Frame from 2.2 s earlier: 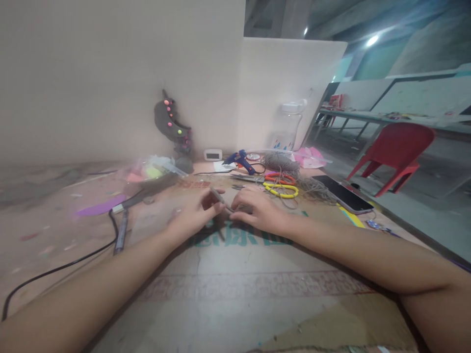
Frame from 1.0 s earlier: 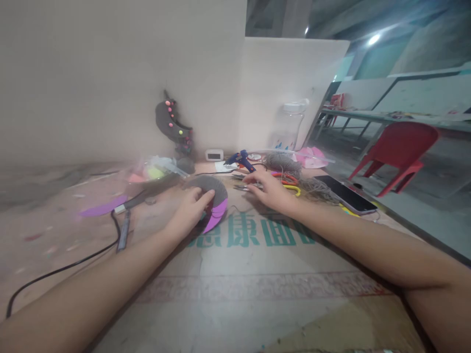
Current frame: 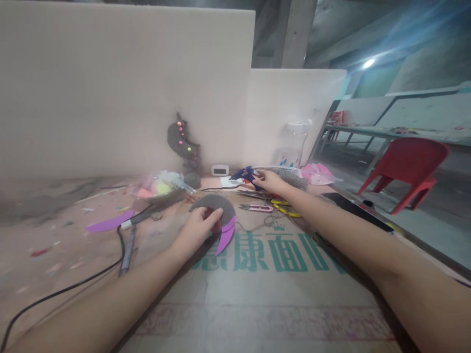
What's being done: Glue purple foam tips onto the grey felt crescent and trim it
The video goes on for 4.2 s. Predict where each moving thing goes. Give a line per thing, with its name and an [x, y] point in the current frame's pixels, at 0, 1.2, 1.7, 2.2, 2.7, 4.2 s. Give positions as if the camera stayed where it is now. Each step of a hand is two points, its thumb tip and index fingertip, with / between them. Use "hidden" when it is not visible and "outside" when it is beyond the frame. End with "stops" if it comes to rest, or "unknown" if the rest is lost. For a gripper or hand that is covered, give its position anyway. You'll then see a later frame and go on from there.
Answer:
grey crescent with purple foam tip: [225, 209] [216, 203] [223, 209] stops
blue hot glue gun: [245, 175] [265, 212] [262, 213] [258, 212] [255, 223] [251, 228]
left hand: [223, 209]/[217, 223] [214, 200]/[215, 215] [221, 208]/[218, 220] unknown
right hand: [253, 182]/[255, 174] [259, 222]/[257, 235] [257, 220]/[257, 223] [257, 215]/[262, 228] [252, 229]/[257, 230] [247, 234]/[263, 232]

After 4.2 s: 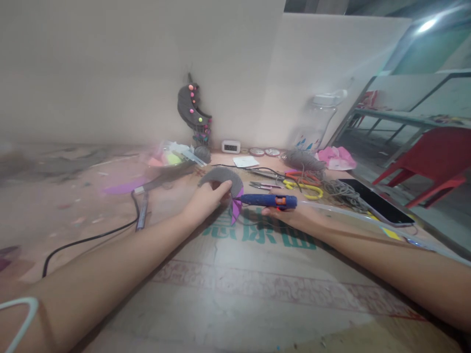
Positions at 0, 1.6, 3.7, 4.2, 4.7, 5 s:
blue hot glue gun: [267, 201] hidden [272, 195] [274, 193] stops

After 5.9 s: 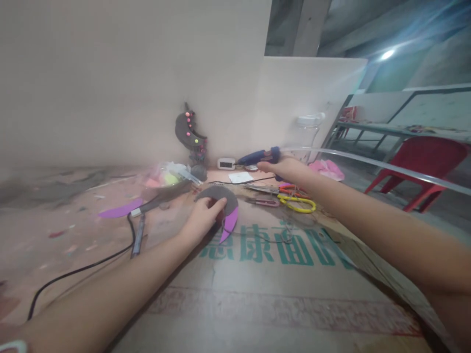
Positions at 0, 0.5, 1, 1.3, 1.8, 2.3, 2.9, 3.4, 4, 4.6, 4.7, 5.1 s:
grey crescent with purple foam tip: [229, 201] [230, 200] [231, 201] [229, 201] [231, 203] [232, 204] [231, 205] [231, 205] [232, 205] [234, 206] [235, 207] [237, 211]
blue hot glue gun: [259, 157] [253, 166] stops
left hand: [226, 199]/[223, 212] [227, 199]/[223, 213] [227, 199]/[223, 213] [227, 198]/[224, 211] [229, 201]/[224, 214] [230, 203]/[226, 214] [227, 204]/[224, 214] [228, 204]/[226, 213] [230, 203]/[227, 212] [230, 205]/[229, 213] [231, 206]/[230, 213] [234, 208]/[231, 217]
right hand: [258, 165]/[260, 168] [252, 172]/[255, 173] [256, 185]/[260, 181] [239, 242]/[244, 228] [248, 217]/[245, 219] [245, 226]/[241, 230] [253, 210]/[252, 212] [245, 227]/[248, 218] [243, 231]/[248, 222] [248, 216]/[248, 218] stops

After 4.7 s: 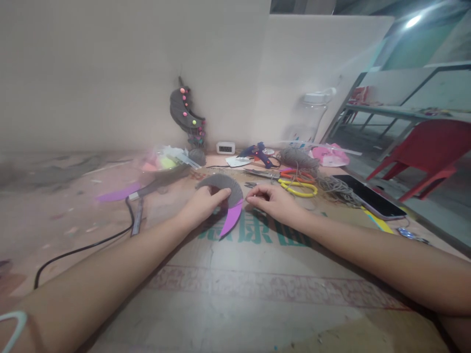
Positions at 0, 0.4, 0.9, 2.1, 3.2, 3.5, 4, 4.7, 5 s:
grey crescent with purple foam tip: [234, 191] [236, 194] [237, 194] [241, 183] stops
left hand: [230, 190]/[229, 197] [233, 192]/[230, 201] [234, 194]/[233, 201] [241, 207]/[241, 199] [242, 207]/[238, 202] [241, 208]/[237, 202] [241, 208]/[238, 202] [235, 191]/[233, 187] [231, 185]/[230, 192]
right hand: [247, 199]/[247, 202] [248, 199]/[247, 202] [248, 198]/[244, 201] [249, 190]/[254, 199] [248, 197]/[252, 205] [247, 199]/[251, 206] [247, 199]/[251, 206] [248, 193]/[253, 202] [248, 193]/[253, 201]

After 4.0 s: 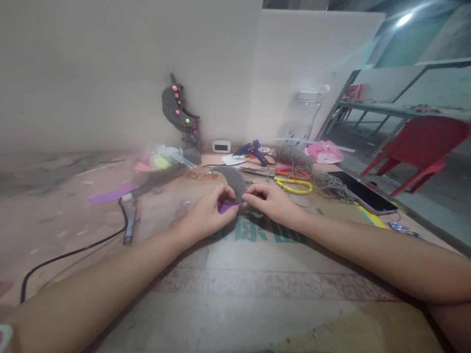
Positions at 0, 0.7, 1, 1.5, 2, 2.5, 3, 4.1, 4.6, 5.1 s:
left hand: [236, 206]/[233, 200] [230, 189]/[229, 186] [226, 184]/[226, 191] [239, 206]/[236, 192] [236, 205]/[234, 193] [239, 206]/[235, 192] [220, 185]/[219, 182] [221, 186]/[225, 182] [235, 204]/[234, 188] [235, 202]/[235, 192]

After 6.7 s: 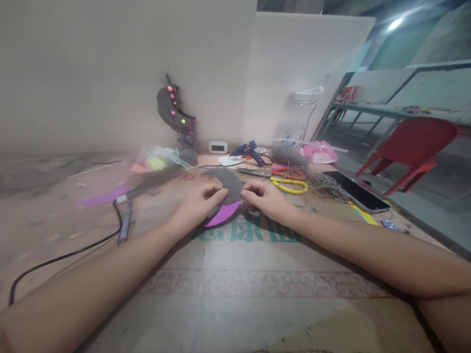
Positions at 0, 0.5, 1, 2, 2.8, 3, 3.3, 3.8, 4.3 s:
grey crescent with purple foam tip: [233, 185] [232, 187] [232, 187] [233, 188] [232, 188] [232, 188] [232, 190] [227, 207] [229, 209]
left hand: [227, 190]/[224, 201] [229, 192]/[221, 204] [226, 190]/[222, 204] [229, 193]/[224, 206] [229, 195]/[223, 206] [227, 193]/[224, 206] [229, 193]/[223, 207] [218, 187]/[213, 199] [227, 189]/[224, 195]
right hand: [239, 193]/[244, 199] [238, 193]/[243, 202] [239, 192]/[243, 200] [239, 190]/[244, 199] [238, 191]/[244, 200] [239, 190]/[244, 199] [238, 191]/[244, 200] [246, 181]/[241, 179] [250, 187]/[244, 184]

